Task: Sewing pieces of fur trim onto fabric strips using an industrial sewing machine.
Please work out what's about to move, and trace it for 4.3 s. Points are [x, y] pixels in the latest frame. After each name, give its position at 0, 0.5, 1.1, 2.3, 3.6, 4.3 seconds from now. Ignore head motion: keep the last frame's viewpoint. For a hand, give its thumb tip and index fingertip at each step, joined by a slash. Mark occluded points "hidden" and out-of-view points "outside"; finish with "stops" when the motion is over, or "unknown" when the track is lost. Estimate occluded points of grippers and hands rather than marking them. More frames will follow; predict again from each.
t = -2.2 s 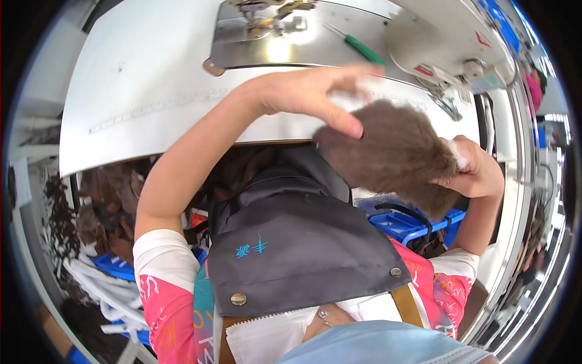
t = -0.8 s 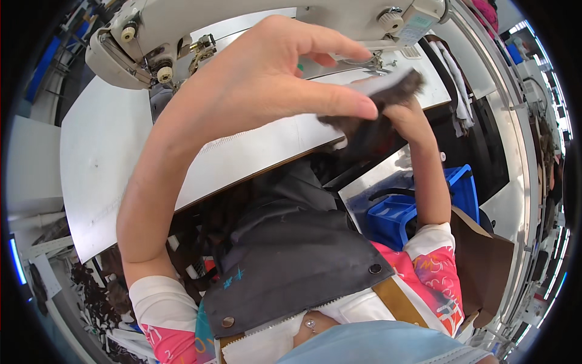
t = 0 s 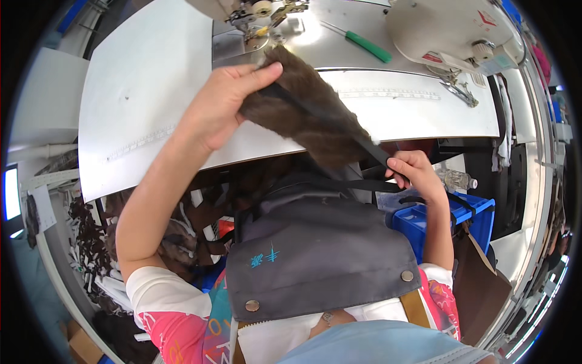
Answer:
brown fur piece with white backing and black strap: [305, 114] [270, 122] [275, 134] [280, 126] [271, 144] [272, 146]
left hand: [278, 65]/[286, 78] [245, 103]/[263, 112] [253, 108]/[267, 120] [261, 114]/[267, 127] [261, 147]/[256, 136] [261, 145]/[250, 124]
right hand: [389, 161]/[391, 169] [266, 166]/[257, 130] [299, 160]/[294, 136] [272, 156]/[265, 141] [281, 151]/[288, 148] [284, 154]/[290, 147]

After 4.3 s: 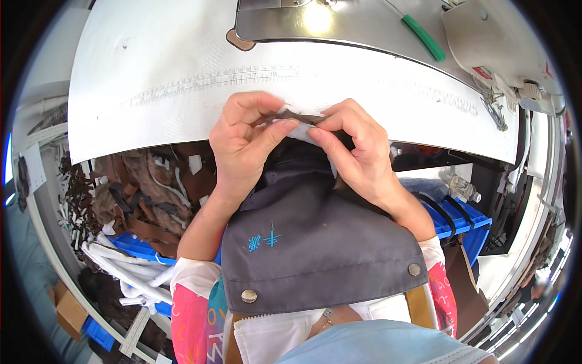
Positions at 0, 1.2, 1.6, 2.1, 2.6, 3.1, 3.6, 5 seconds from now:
brown fur piece with white backing and black strap: [302, 126] [289, 91] [288, 77] [288, 80] [287, 78] [288, 79] [286, 99] [285, 125]
left hand: [288, 122]/[279, 94] [287, 13]/[287, 10] [258, 18]/[276, 1] [254, 16]/outside [266, 1]/outside outside [292, 140]/[295, 141] [274, 186]/[252, 194]
right hand: [313, 137]/[324, 131] [301, 47]/[296, 38] [301, 36]/[296, 28] [298, 29]/[292, 20] [301, 23]/[301, 18] [301, 14]/[298, 9] [340, 129]/[352, 122] [281, 141]/[271, 145]

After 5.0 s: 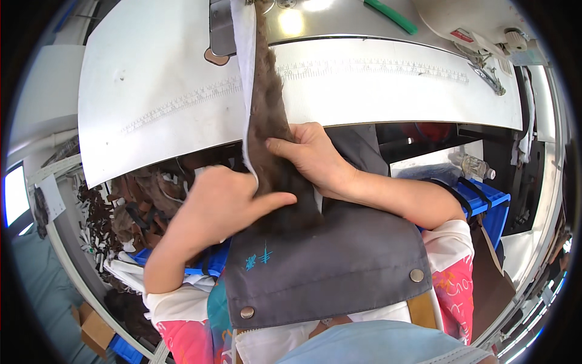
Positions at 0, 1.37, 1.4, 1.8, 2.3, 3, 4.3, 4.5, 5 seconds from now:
brown fur piece with white backing and black strap: [268, 127] [271, 107] [271, 107] [271, 106] [271, 105] [271, 100] [267, 92] [260, 86] [254, 81]
green-handled awl: [386, 12] [284, 41] [284, 41] [274, 45] [296, 35] [287, 64] [281, 75] [284, 68] [294, 73]
left hand: [266, 186]/[248, 197] [260, 70]/[258, 41] [260, 70]/[258, 41] [259, 72]/[258, 39] [259, 70]/[258, 40] [258, 68]/[259, 42] [260, 57]/[260, 35] [255, 43]/[257, 23] [242, 39]/[251, 21]
right hand: [266, 143]/[259, 148] [287, 54]/[295, 36] [285, 53]/[294, 34] [282, 53]/[280, 26] [302, 45]/[297, 25] [305, 75]/[284, 46] [302, 93]/[282, 60] [306, 77]/[285, 52] [312, 78]/[298, 62]

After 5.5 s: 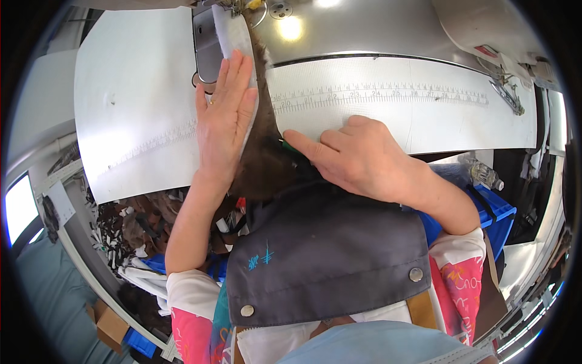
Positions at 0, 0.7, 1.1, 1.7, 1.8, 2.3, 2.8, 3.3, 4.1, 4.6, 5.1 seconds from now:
brown fur piece with white backing and black strap: [259, 114] [266, 113] [267, 112] [264, 105] [264, 102] [248, 101] [262, 104] [262, 100] [244, 89] [245, 90] [257, 88]
green-handled awl: [290, 147] [293, 108] [295, 83] [289, 102] [288, 105] [283, 122] [327, 138] [308, 131] [280, 121] [315, 122] [243, 205]
left hand: [255, 92]/[249, 58] [259, 102]/[251, 67] [260, 104]/[256, 70] [254, 95]/[255, 65] [251, 87]/[253, 59] [238, 79]/[240, 47] [260, 105]/[251, 71] [257, 107]/[255, 72] [229, 63]/[234, 35] [224, 80]/[239, 48] [256, 96]/[252, 58]
right hand: [326, 161]/[296, 134] [291, 114]/[277, 75] [311, 104]/[294, 68] [301, 135]/[276, 100] [301, 125]/[272, 93] [306, 138]/[279, 106] [327, 160]/[309, 119] [306, 163]/[277, 129] [296, 134]/[279, 105] [321, 139]/[320, 114] [264, 202]/[268, 195]

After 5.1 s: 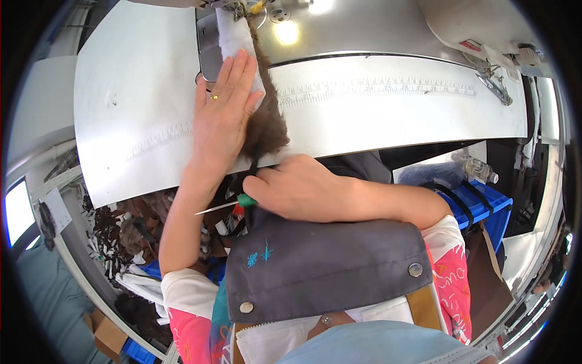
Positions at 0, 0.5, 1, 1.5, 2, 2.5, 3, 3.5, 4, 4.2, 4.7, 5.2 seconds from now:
brown fur piece with white backing and black strap: [258, 86] [259, 87] [259, 86] [260, 87] [256, 71] [246, 67] [245, 68] [247, 66] [249, 71] stops
green-handled awl: [246, 200] [292, 89] [298, 129] [271, 89] [278, 83] [278, 85] [313, 147] [301, 145] [290, 143] [310, 142] [315, 141] [298, 126]
left hand: [258, 95]/[254, 58] [257, 96]/[251, 64] [257, 101]/[254, 69] [258, 99]/[255, 70] [253, 76]/[253, 51] [230, 71]/[244, 50] [262, 96]/[256, 67] [258, 105]/[256, 80] [261, 105]/[261, 89] [259, 104]/[257, 88] [252, 108]/[254, 95] [253, 109]/[255, 94]
right hand: [266, 197]/[270, 189] [301, 103]/[297, 79] [316, 142]/[301, 117] [290, 101]/[279, 81] [295, 92]/[275, 69] [289, 101]/[277, 74] [326, 163]/[309, 130] [289, 129]/[284, 101] [305, 154]/[290, 126] [318, 154]/[310, 127] [323, 152]/[313, 126] [305, 143]/[303, 114]

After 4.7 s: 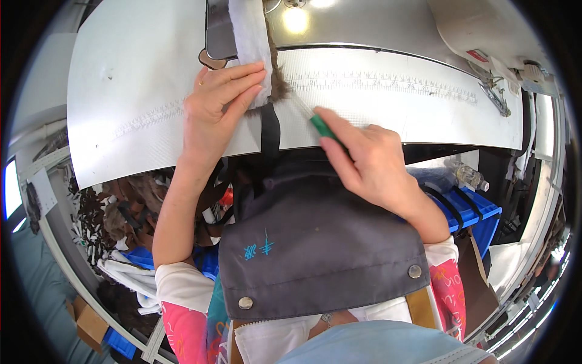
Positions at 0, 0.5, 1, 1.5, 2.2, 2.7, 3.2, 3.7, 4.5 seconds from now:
brown fur piece with white backing and black strap: [256, 53] [257, 51] [257, 51] [258, 52] [257, 40] [258, 40] [260, 38] [255, 20] [250, 10]
green-handled awl: [321, 126] [304, 110] [294, 116] [288, 116] [304, 28] [300, 24] [306, 22] [307, 23] [304, 38]
left hand: [257, 87]/[261, 73] [258, 88]/[263, 73] [264, 94]/[264, 73] [266, 95]/[272, 71] [263, 107]/[275, 85] [263, 111]/[274, 88] [261, 106]/[273, 85] [255, 71]/[268, 50] [247, 38]/[256, 23]
right hand: [327, 140]/[320, 111] [309, 128]/[311, 98] [307, 133]/[299, 102] [307, 141]/[297, 103] [315, 41]/[304, 18] [310, 31]/[302, 16] [317, 31]/[307, 15] [320, 33]/[307, 16] [318, 49]/[304, 29]

